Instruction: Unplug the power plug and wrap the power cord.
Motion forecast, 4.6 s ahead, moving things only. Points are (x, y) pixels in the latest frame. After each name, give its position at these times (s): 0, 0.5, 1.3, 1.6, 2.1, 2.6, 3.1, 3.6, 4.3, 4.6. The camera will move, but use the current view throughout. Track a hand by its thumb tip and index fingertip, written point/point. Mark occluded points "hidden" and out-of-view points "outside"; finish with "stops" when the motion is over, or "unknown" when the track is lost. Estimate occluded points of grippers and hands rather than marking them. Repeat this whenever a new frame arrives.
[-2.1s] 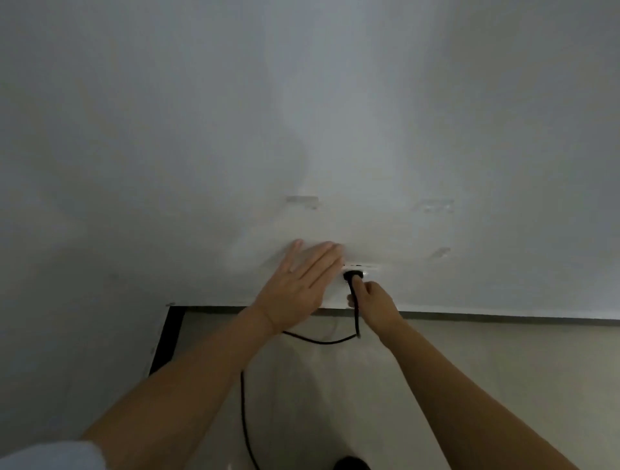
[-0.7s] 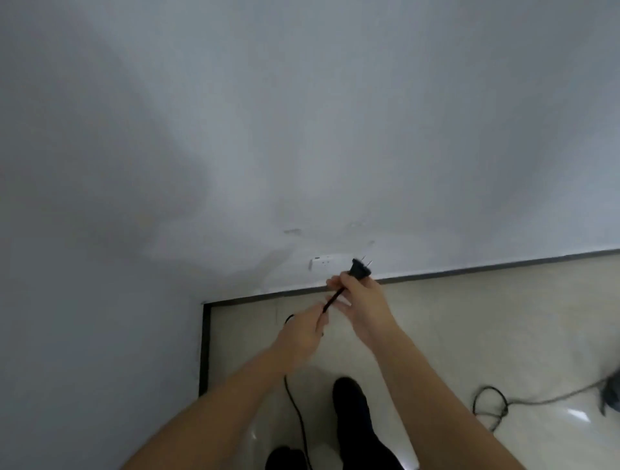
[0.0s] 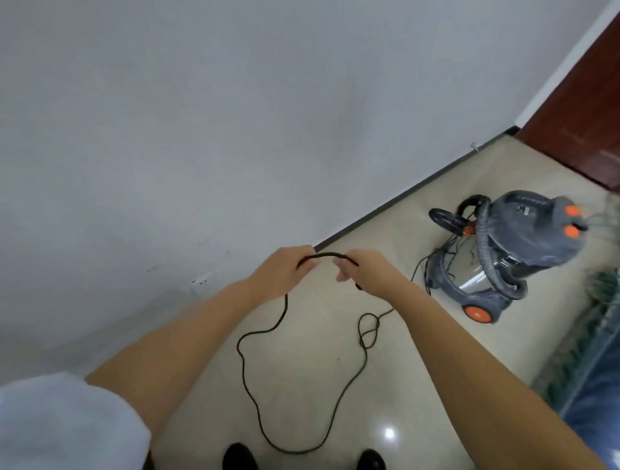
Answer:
black power cord with plug: (326, 255) (589, 270) outside outside outside outside outside outside outside outside
left hand: (316, 257)/(310, 269) (470, 297)/(449, 303) (558, 245)/(544, 264) outside/(618, 297) (586, 250)/(563, 254) outside (588, 255)/(575, 262) outside (619, 174)/(605, 182) outside/(613, 152)
right hand: (335, 257)/(338, 277) outside outside outside outside outside outside outside outside outside

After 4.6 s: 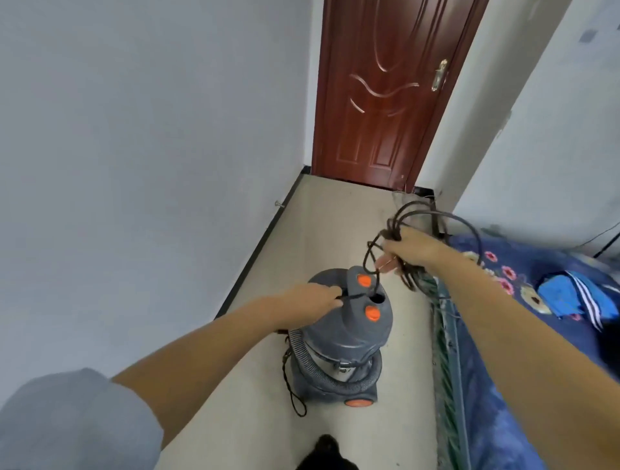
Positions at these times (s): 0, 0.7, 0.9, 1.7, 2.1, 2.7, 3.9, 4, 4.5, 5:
black power cord with plug: (407, 242) (357, 283) (343, 299) (331, 319) (328, 328) (327, 306) (335, 255) (340, 252) (375, 224) (397, 198)
gray and orange vacuum cleaner: (341, 331) (341, 331) (341, 331) (341, 331) (341, 331) (341, 331) (344, 283) (348, 277) (377, 248) (396, 223)
left hand: (338, 295)/(335, 297) (363, 269)/(355, 272) (347, 282)/(340, 282) (335, 310)/(331, 315) (333, 288)/(335, 294) (332, 288)/(333, 288) (337, 250)/(343, 243) (339, 248)/(348, 239) (374, 219)/(381, 211) (395, 194)/(402, 189)
right hand: (383, 244)/(383, 258) (365, 257)/(372, 265) (358, 281)/(359, 287) (331, 321)/(341, 327) (334, 321)/(345, 322) (329, 301)/(338, 307) (352, 263)/(377, 271) (358, 256)/(381, 263) (390, 229)/(412, 236) (411, 201)/(429, 208)

